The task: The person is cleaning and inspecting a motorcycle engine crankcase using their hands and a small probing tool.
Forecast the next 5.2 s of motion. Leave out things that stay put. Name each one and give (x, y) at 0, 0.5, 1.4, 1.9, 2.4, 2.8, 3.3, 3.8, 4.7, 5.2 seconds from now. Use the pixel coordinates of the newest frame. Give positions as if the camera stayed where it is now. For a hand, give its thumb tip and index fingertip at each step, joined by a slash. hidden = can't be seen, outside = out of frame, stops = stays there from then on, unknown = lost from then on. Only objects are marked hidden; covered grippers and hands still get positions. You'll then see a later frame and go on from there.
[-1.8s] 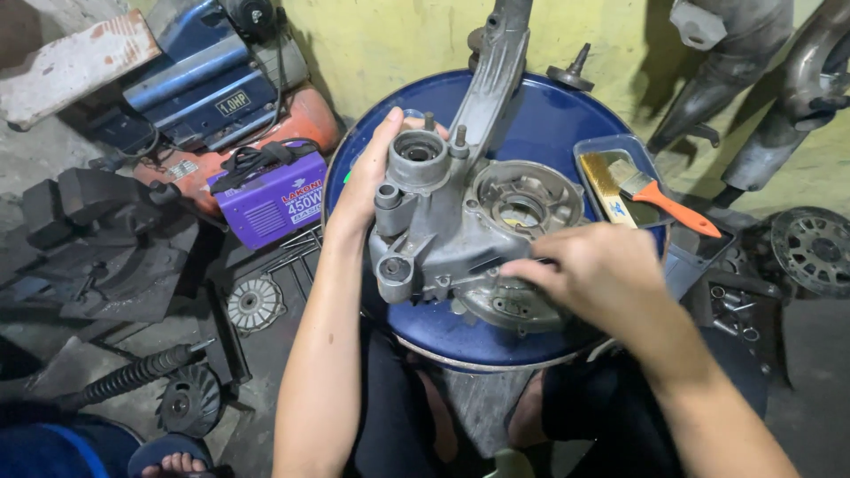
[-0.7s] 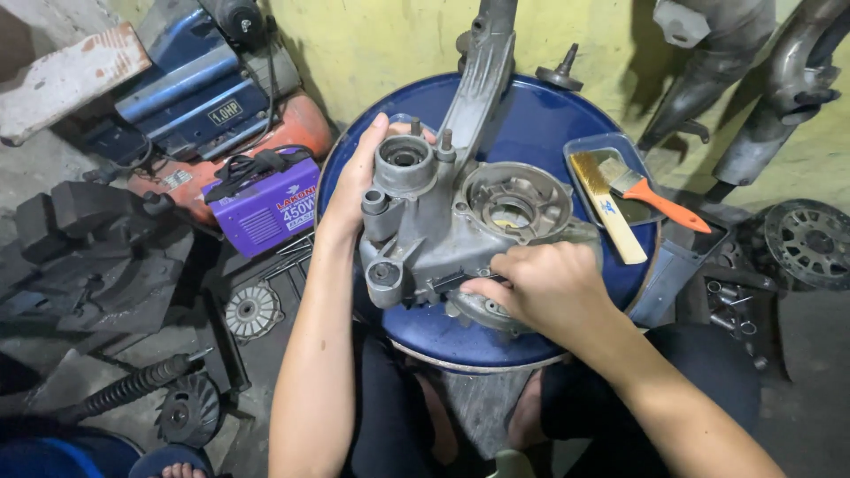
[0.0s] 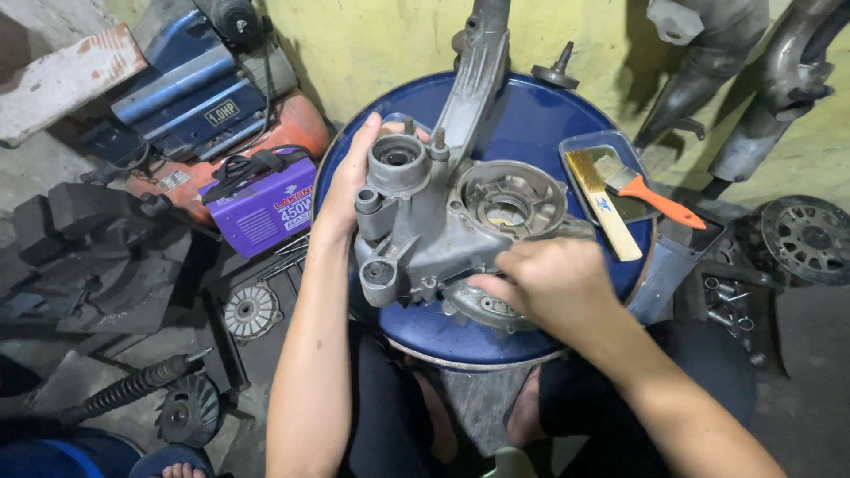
small black cleaning brush: (470, 274) (516, 257) (487, 277) (517, 266) (479, 276) (508, 265) (505, 266) (479, 278) (532, 268) (493, 293)
right hand: (478, 282)/(515, 284) (517, 266)/(559, 264) (500, 285)/(489, 281) (520, 273)/(538, 274) (494, 281)/(515, 287) (526, 270)/(546, 275) (514, 274)/(541, 278) (492, 294)/(517, 292) (522, 282)/(545, 287) (494, 303)/(515, 294)

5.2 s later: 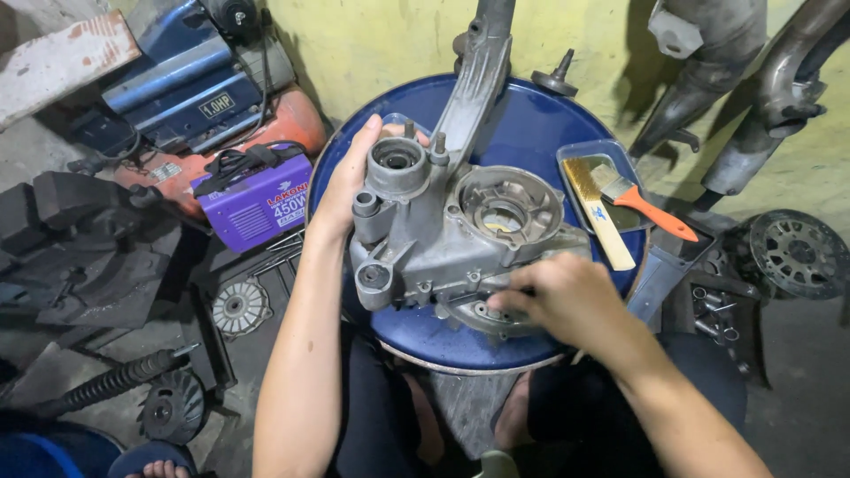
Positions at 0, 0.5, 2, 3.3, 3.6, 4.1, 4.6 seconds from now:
small black cleaning brush: (489, 295) (508, 287) (528, 289) (528, 295) (524, 292) (544, 305) (526, 293)
right hand: (490, 305)/(511, 296) (514, 295)/(539, 302) (547, 291)/(575, 312) (539, 295)/(576, 319) (537, 291)/(569, 315) (553, 298)/(606, 324) (534, 293)/(557, 308)

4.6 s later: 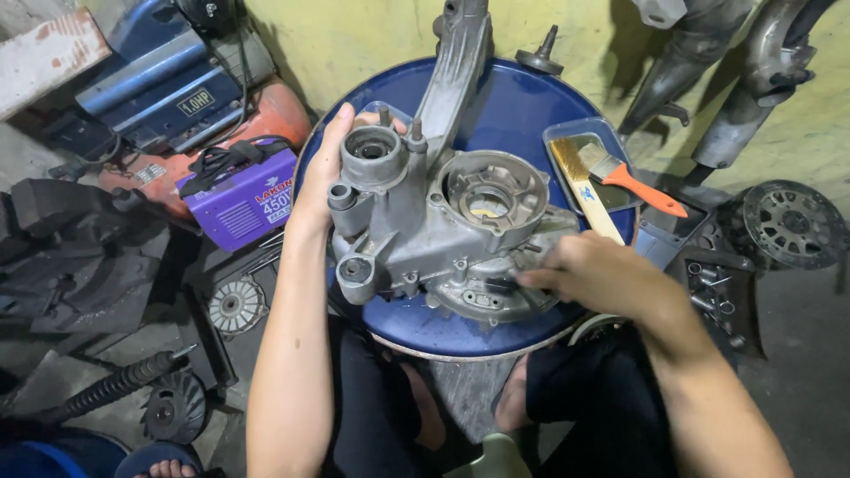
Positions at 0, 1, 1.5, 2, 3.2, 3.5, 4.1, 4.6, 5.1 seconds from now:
small black cleaning brush: (511, 281) (496, 280) (514, 285) (515, 284) (492, 279) (527, 291) (520, 284) (491, 280) (497, 281)
right hand: (518, 281)/(543, 295) (504, 278)/(537, 300) (525, 286)/(560, 306) (520, 284)/(559, 306) (500, 279)/(537, 288) (541, 291)/(569, 308) (536, 284)/(558, 301) (499, 281)/(535, 295) (506, 283)/(547, 297)

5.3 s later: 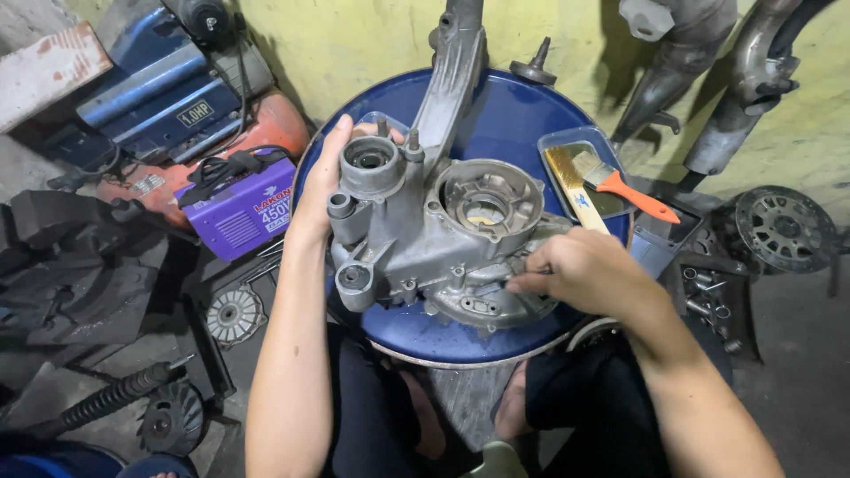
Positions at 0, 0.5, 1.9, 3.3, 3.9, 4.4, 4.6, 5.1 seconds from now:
small black cleaning brush: (505, 284) (532, 255) (505, 265) (511, 289) (516, 284) (504, 286) (519, 300) (516, 298)
right hand: (508, 287)/(537, 294) (540, 267)/(562, 267) (503, 272)/(535, 278) (520, 289)/(550, 310) (523, 298)/(548, 291) (509, 284)/(554, 310) (528, 299)/(562, 320) (525, 297)/(555, 314)

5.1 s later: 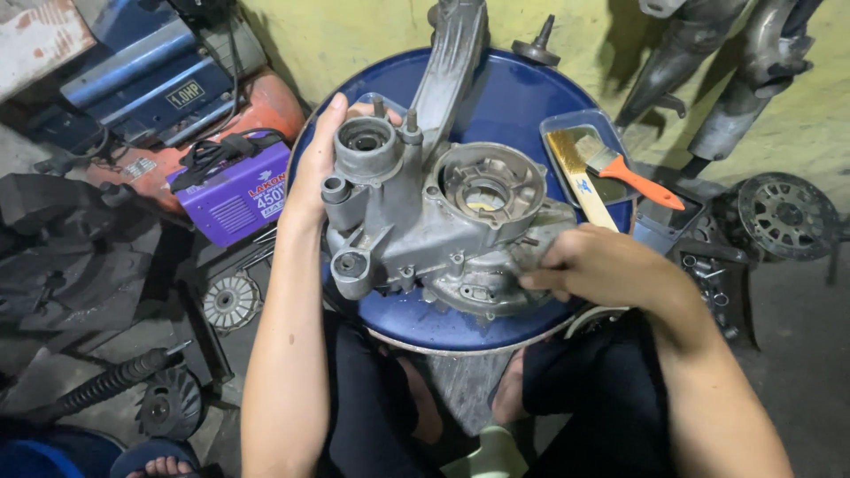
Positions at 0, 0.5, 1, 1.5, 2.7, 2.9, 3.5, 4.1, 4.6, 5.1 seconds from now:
small black cleaning brush: (517, 285) (491, 287) (491, 289) (491, 289) (493, 284) (520, 294) (527, 296) (515, 275) (516, 284) (527, 301)
right hand: (526, 284)/(556, 302) (495, 282)/(544, 307) (496, 284)/(547, 311) (496, 283)/(550, 310) (502, 286)/(533, 303) (530, 294)/(577, 311) (536, 295)/(588, 311) (517, 279)/(546, 300) (531, 283)/(549, 294) (533, 325)/(552, 344)

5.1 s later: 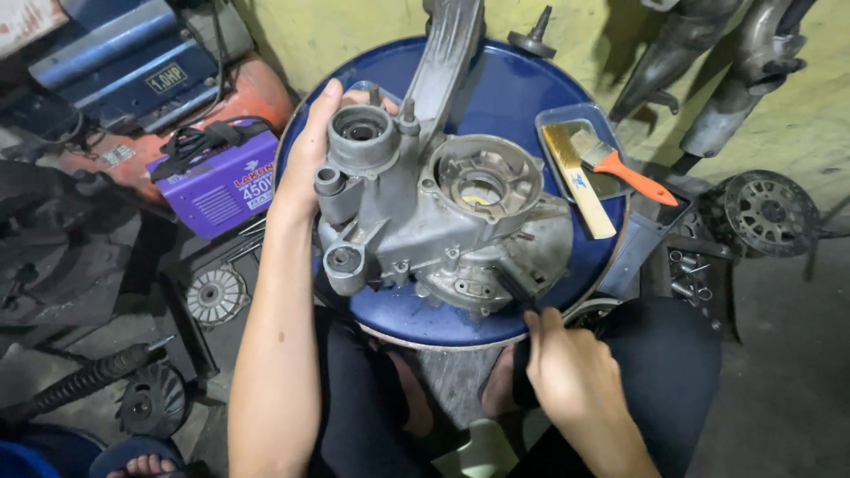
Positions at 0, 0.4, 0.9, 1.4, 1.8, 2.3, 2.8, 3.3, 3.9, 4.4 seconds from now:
small black cleaning brush: (522, 297) (526, 317) (512, 294) (509, 288) (526, 317) (511, 293) (520, 294) (528, 310) (525, 308) (525, 293)
right hand: (528, 321)/(546, 340) (532, 345)/(542, 358) (513, 319)/(527, 336) (511, 309)/(524, 327) (536, 341)/(543, 354) (516, 318)/(526, 335) (529, 314)/(541, 343) (540, 335)/(558, 362) (537, 330)/(549, 368) (539, 309)/(544, 359)

